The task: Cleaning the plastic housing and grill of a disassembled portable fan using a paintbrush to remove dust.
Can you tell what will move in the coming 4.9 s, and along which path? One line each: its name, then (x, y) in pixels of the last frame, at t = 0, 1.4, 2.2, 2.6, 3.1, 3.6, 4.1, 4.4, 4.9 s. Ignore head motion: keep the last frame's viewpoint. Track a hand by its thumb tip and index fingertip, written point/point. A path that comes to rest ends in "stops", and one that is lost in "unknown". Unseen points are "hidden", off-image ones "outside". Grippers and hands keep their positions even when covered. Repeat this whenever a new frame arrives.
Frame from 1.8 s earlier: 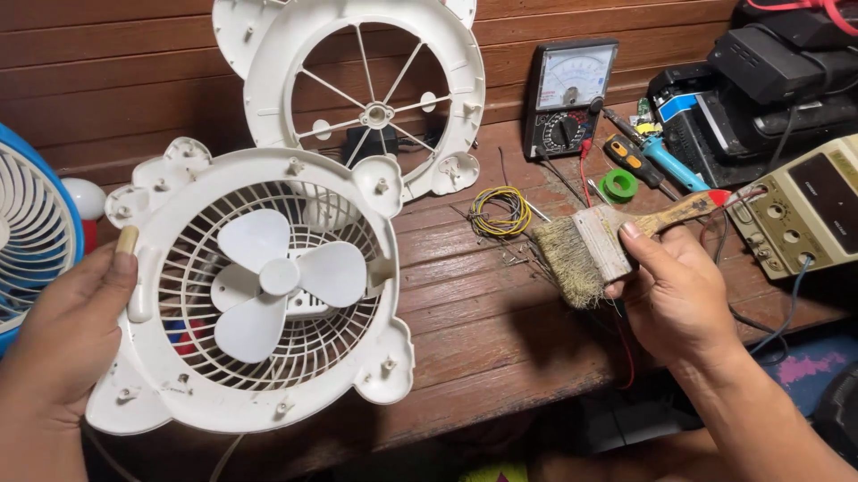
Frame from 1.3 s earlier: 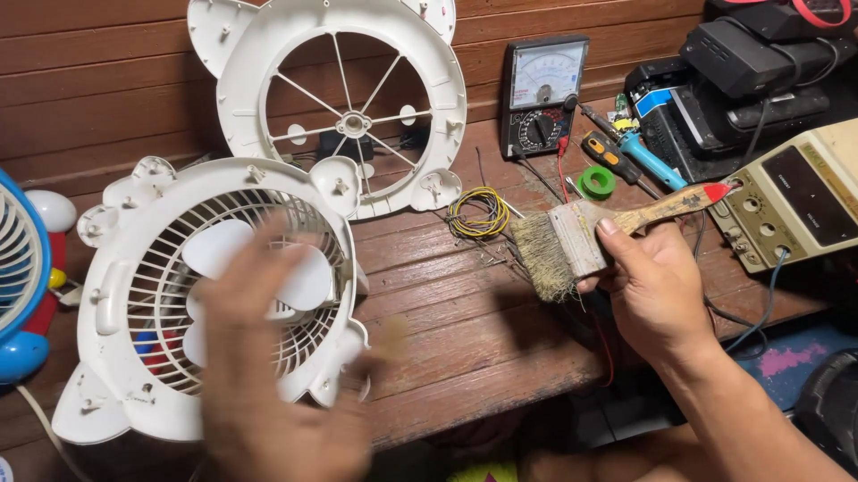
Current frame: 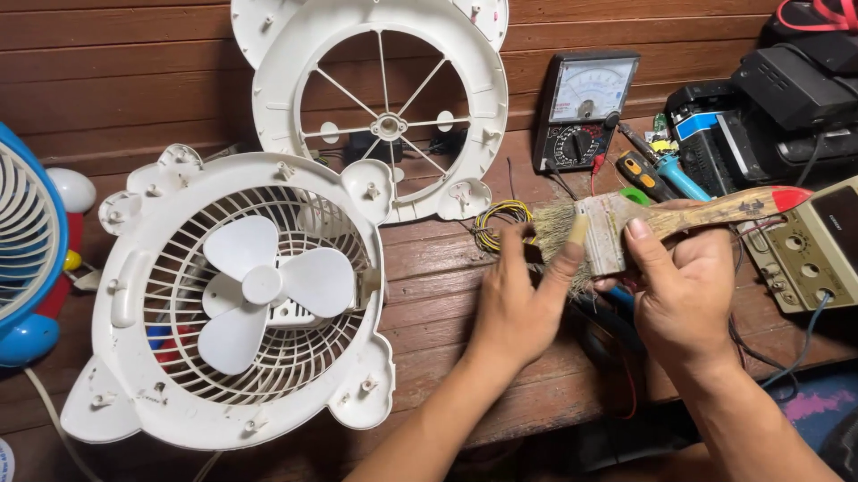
white fan housing with grill and blades: (244, 295) (244, 295) (244, 295) (244, 295) (244, 295) (253, 307) (273, 329) (316, 325) (336, 341)
wooden paintbrush with red tip: (637, 228) (679, 225) (754, 197) (739, 196) (659, 209) (600, 232) (592, 253) (560, 253) (548, 264)
left hand: (569, 247)/(535, 237) (588, 279)/(558, 248) (575, 310)/(587, 298) (607, 435)/(617, 368) (15, 253)/(14, 208) (154, 284)/(168, 265) (204, 318)/(179, 315) (289, 357)/(259, 358) (316, 380)/(307, 372)
right hand: (630, 219)/(621, 229) (681, 215)/(704, 216) (767, 200)/(787, 188) (749, 194)/(748, 161) (665, 214)/(698, 190) (599, 235)/(630, 217) (579, 242)/(622, 218) (541, 255)/(576, 236) (515, 274)/(536, 258)

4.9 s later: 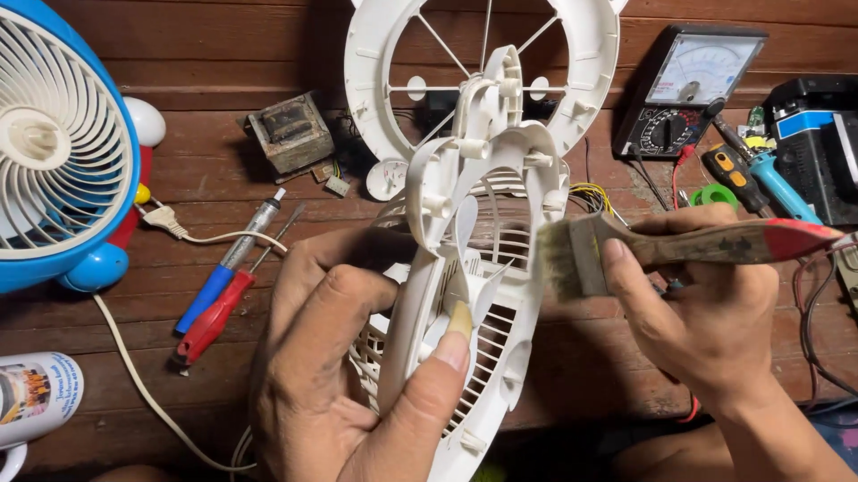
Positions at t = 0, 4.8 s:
white fan housing with grill and blades: (463, 301) (427, 288)
wooden paintbrush with red tip: (643, 250) (602, 342)
left hand: (456, 340)/(434, 330) (398, 347)/(370, 342)
right hand: (604, 257)/(630, 243) (578, 348)/(588, 346)

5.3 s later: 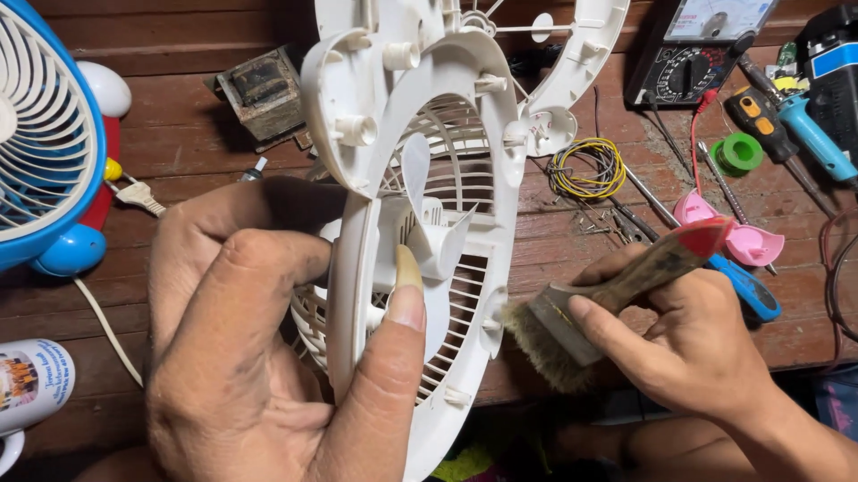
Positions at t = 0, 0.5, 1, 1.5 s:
white fan housing with grill and blades: (413, 254) (414, 246) (409, 279) hidden
wooden paintbrush with red tip: (610, 297) (670, 227) (652, 268) (631, 291)
left hand: (383, 325)/(349, 325) (393, 293)/(356, 296) (219, 308)/(174, 302) unknown
right hand: (575, 310)/(579, 301) (643, 239)/(658, 208) (616, 276)/(606, 255) (620, 302)/(574, 273)

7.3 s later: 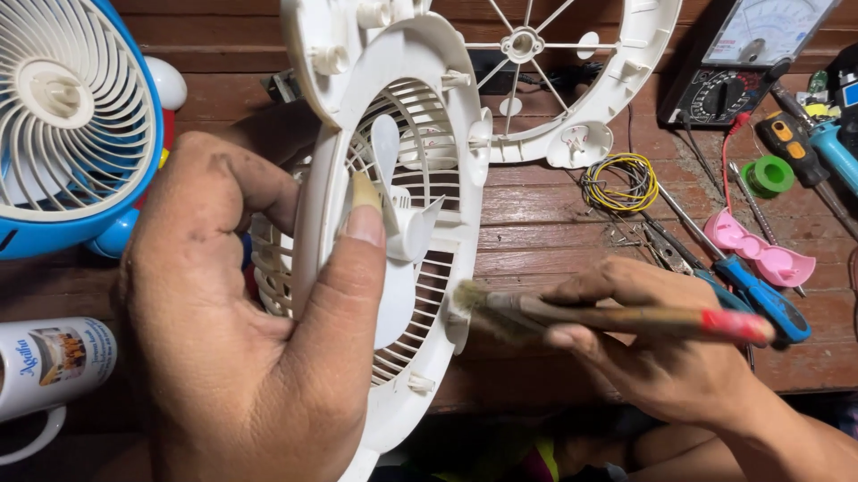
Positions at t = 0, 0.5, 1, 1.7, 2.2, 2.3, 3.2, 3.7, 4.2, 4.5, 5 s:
white fan housing with grill and blades: hidden hidden (391, 239) (391, 235) (394, 238) (393, 237) (527, 269) (534, 248) (517, 241) (516, 243) (515, 257)
wooden paintbrush with red tip: (576, 316) (535, 321) (544, 297) (534, 313) (568, 221) (583, 212) (637, 264) (658, 264) (665, 269) (599, 334) (645, 236)
right hand: (557, 337)/(554, 312) (530, 343)/(513, 324) (540, 309)/(518, 295) (522, 319)/(515, 318) (539, 242)/(536, 227) (564, 230)/(566, 205) (646, 257)/(651, 265) (650, 256)/(681, 282) (623, 259)/(631, 259) (565, 317)/(579, 333) (628, 226)/(646, 216)

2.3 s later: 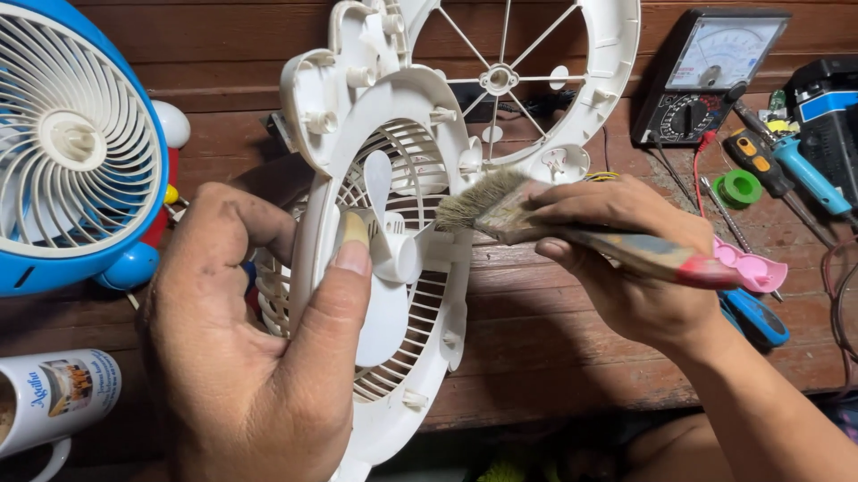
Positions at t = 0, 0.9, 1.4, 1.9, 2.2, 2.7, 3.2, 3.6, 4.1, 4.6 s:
white fan housing with grill and blades: (381, 257) (499, 281) (505, 262) (491, 257) (491, 258) (491, 271) (496, 269) (500, 271) (496, 275) (504, 271)
wooden paintbrush with red tip: (556, 228) (609, 273) (629, 273) (638, 278) (581, 341) (619, 247) (655, 244) (670, 224) (617, 223) (617, 226)
left hand: (352, 239)/(307, 279) (477, 301)/(429, 337) (480, 296)/(448, 305) (460, 293)/(425, 318) (461, 294)/(424, 318) (459, 306)/(428, 310) (466, 303)/(437, 270) (475, 287)/(447, 273) (464, 296)/(434, 301) (472, 297)/(439, 312)
right hand: (541, 245)/(541, 222) (615, 267)/(622, 274) (621, 266)/(651, 288) (599, 270)/(607, 270) (549, 327)/(563, 341) (602, 239)/(618, 229) (625, 235)/(641, 230) (631, 237)/(659, 203) (594, 239)/(599, 214) (600, 235)/(612, 226)

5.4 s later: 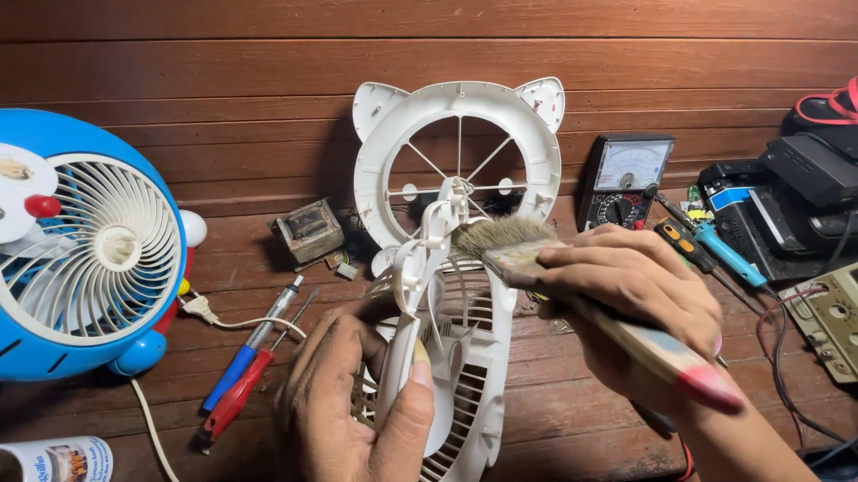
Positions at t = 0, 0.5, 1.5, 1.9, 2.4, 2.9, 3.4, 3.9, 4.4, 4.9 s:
wooden paintbrush with red tip: (570, 288) (569, 254) (620, 282) (589, 283) (566, 314) (581, 317) (566, 366) (563, 376) (592, 336) (543, 350)
left hand: (418, 361)/(387, 392) (425, 362)/(410, 360) (413, 367)/(396, 349) (420, 367)/(410, 358) (419, 367)/(418, 334) (419, 369)/(414, 311) (419, 367)/(413, 327) (417, 371)/(403, 354) (419, 374)/(388, 400) (413, 372)/(382, 395)
right hand: (554, 298)/(549, 277) (568, 265)/(571, 249) (592, 275)/(603, 264) (575, 283)/(586, 275) (554, 307)/(569, 310) (560, 306)/(574, 305) (539, 350)/(564, 365) (542, 361)/(572, 381) (577, 357)/(564, 334) (547, 360)/(513, 342)

